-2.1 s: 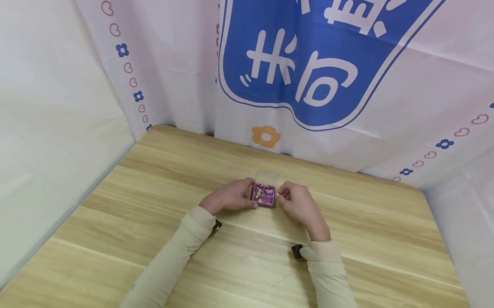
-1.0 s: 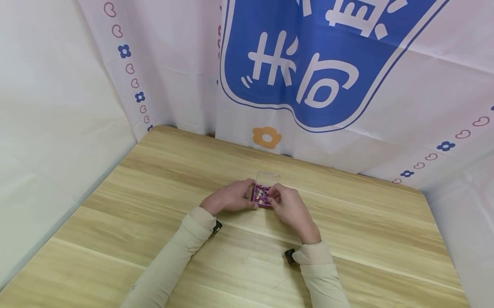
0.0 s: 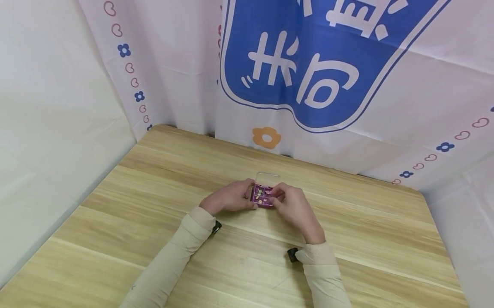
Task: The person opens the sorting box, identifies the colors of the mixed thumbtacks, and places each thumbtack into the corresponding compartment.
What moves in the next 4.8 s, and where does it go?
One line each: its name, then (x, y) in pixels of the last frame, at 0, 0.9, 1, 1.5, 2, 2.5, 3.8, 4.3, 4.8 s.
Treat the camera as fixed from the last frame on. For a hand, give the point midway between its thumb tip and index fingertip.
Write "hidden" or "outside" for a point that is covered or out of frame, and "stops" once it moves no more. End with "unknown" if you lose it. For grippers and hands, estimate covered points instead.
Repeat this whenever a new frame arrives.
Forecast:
small metallic thumbtack: hidden (296, 229) (296, 229) (298, 227) (299, 222) (298, 201) (271, 200) stops
right hand: (265, 198) (289, 224) (289, 225) (293, 228) (295, 224) (290, 202) (264, 201) stops

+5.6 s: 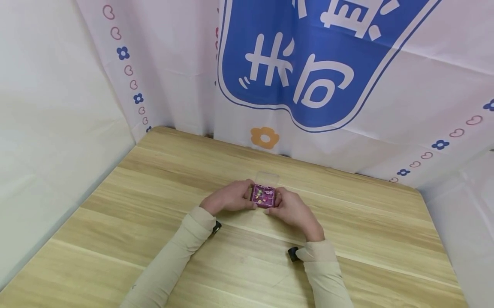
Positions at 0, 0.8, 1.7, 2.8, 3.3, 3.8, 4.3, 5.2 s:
purple sorting box with clear lid: (263, 196) (265, 197) (267, 194) (275, 186) (274, 186) (273, 187) (274, 192) (275, 201)
left hand: (249, 195) (251, 197) (257, 195) (261, 181) (261, 182) (260, 182) (258, 189) (260, 196)
right hand: (262, 200) (264, 197) (266, 198) (270, 188) (269, 189) (268, 190) (272, 195) (275, 200)

